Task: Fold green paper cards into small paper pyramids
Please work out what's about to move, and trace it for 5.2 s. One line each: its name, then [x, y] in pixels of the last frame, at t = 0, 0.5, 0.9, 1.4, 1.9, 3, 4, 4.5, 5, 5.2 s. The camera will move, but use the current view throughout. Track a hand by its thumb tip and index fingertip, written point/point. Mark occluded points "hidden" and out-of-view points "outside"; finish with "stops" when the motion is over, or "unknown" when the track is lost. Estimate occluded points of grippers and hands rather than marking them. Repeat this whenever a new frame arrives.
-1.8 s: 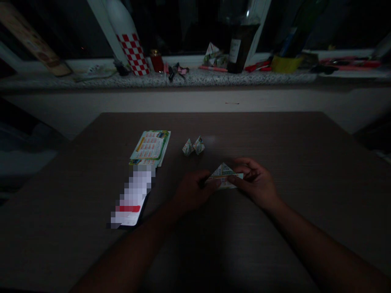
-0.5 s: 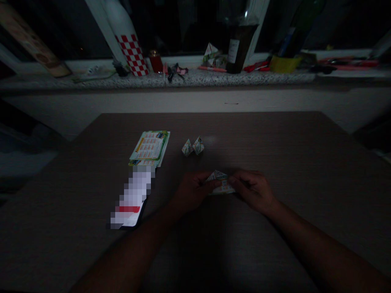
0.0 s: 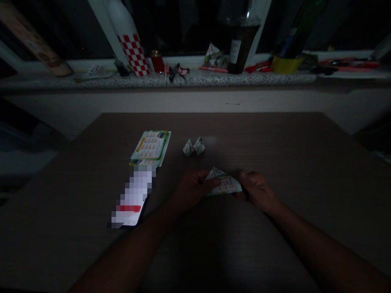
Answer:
left hand: [222, 182]/[223, 181] [225, 189]/[223, 168] [221, 181]/[222, 168] [201, 181]/[213, 172] [214, 196]/[214, 186] [214, 186]/[213, 186] [212, 180]/[212, 180] stops
right hand: [240, 173]/[242, 198] [228, 186]/[221, 172] [229, 183]/[225, 179] [226, 177]/[216, 168] [230, 192]/[224, 183] [226, 185]/[220, 182] [223, 183]/[217, 179] [220, 184]/[216, 178] [223, 181]/[217, 178] [223, 181]/[217, 178]

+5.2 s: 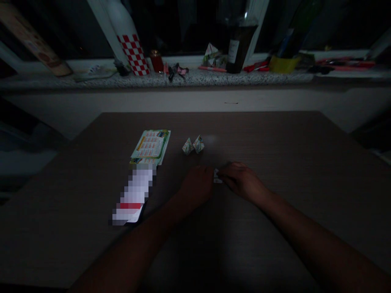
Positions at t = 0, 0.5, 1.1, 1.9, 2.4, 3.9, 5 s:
left hand: [212, 178]/[212, 178] [213, 179]/[213, 178] [213, 177]/[212, 178] [213, 177]/[213, 179] [217, 177]/[219, 178] [226, 182]/[215, 170] [220, 185]/[224, 182]
right hand: [222, 179]/[216, 176] [220, 181]/[217, 176] [230, 179]/[218, 176] [225, 181]/[220, 176] [227, 177]/[226, 165] [227, 176]/[230, 170] [229, 182]/[232, 173]

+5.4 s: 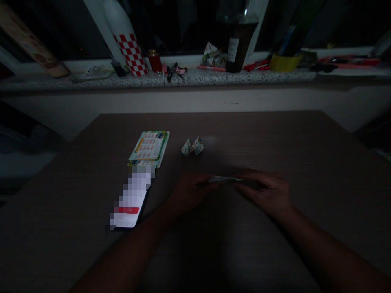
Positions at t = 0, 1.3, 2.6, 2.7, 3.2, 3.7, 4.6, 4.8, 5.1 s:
folded green paper card: [222, 179] [217, 180] [210, 169] [210, 169] [210, 167] [209, 166] [213, 165] [216, 162] [218, 164]
left hand: [217, 186]/[220, 186] [225, 188]/[228, 187] [215, 172]/[214, 175] [216, 172]/[214, 175] [217, 173]/[213, 178] [216, 168]/[214, 174] [220, 181]/[215, 176] [220, 177]/[217, 183] [222, 179]/[219, 185]
right hand: [234, 185]/[235, 180] [231, 180]/[231, 193] [223, 178]/[223, 173] [222, 177]/[221, 174] [216, 182]/[213, 177] [217, 178]/[213, 173] [220, 178]/[223, 185] [222, 177]/[223, 183] [221, 177]/[228, 189]

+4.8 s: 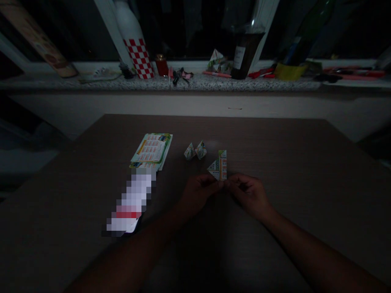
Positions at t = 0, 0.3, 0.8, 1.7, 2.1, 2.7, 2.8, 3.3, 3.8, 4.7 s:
folded green paper card: [219, 168] [221, 170] [223, 172] [222, 175] [221, 173] [221, 177] [223, 179] [227, 191] [219, 200] [207, 203]
left hand: [224, 184]/[220, 190] [225, 186]/[222, 191] [226, 187]/[225, 191] [223, 190]/[221, 196] [222, 185]/[221, 191] [219, 180]/[219, 185] [221, 182]/[220, 188] [227, 192]/[223, 197] [221, 190]/[219, 193] [221, 192]/[219, 203]
right hand: [226, 183]/[226, 189] [225, 184]/[231, 196] [226, 184]/[229, 187] [228, 180]/[228, 185] [224, 190]/[226, 197] [224, 194]/[226, 198] [225, 191]/[226, 197] [229, 183]/[234, 188] [228, 187]/[226, 186] unknown

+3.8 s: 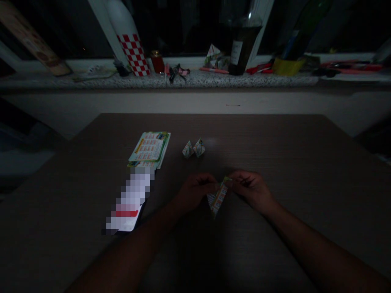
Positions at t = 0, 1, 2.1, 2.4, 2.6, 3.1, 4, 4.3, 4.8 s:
folded green paper card: [218, 197] [206, 200] [214, 189] [214, 188] [214, 188] [215, 188] [221, 183] stops
left hand: [220, 187]/[218, 191] [220, 189]/[218, 200] [220, 183]/[218, 191] [218, 186]/[215, 193] [218, 187]/[216, 193] [218, 186]/[216, 192] [217, 186]/[219, 179] [218, 187]/[220, 183] [220, 188]/[221, 186]

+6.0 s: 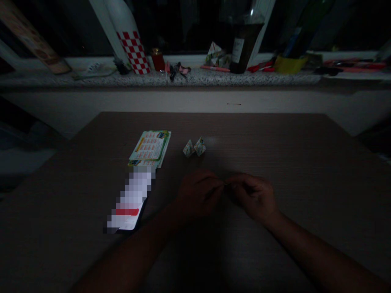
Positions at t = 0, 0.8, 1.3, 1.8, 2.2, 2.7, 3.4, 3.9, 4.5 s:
folded green paper card: hidden [226, 176] [226, 170] [221, 169] [220, 171] [222, 174] [227, 172] [227, 180] [236, 191]
left hand: [222, 188]/[225, 188] [215, 174]/[219, 174] [216, 179]/[215, 179] [214, 177]/[213, 172] [215, 177]/[215, 171] [215, 181]/[220, 173] [224, 189]/[232, 179] [212, 170]/[213, 172] [230, 193]/[230, 193]
right hand: [233, 185]/[226, 185] [237, 171]/[236, 174] [238, 170]/[244, 167] [231, 176]/[233, 172] [231, 177]/[232, 176] [231, 178]/[230, 172] [230, 181]/[227, 168] [231, 182]/[227, 180] [225, 194]/[228, 185]

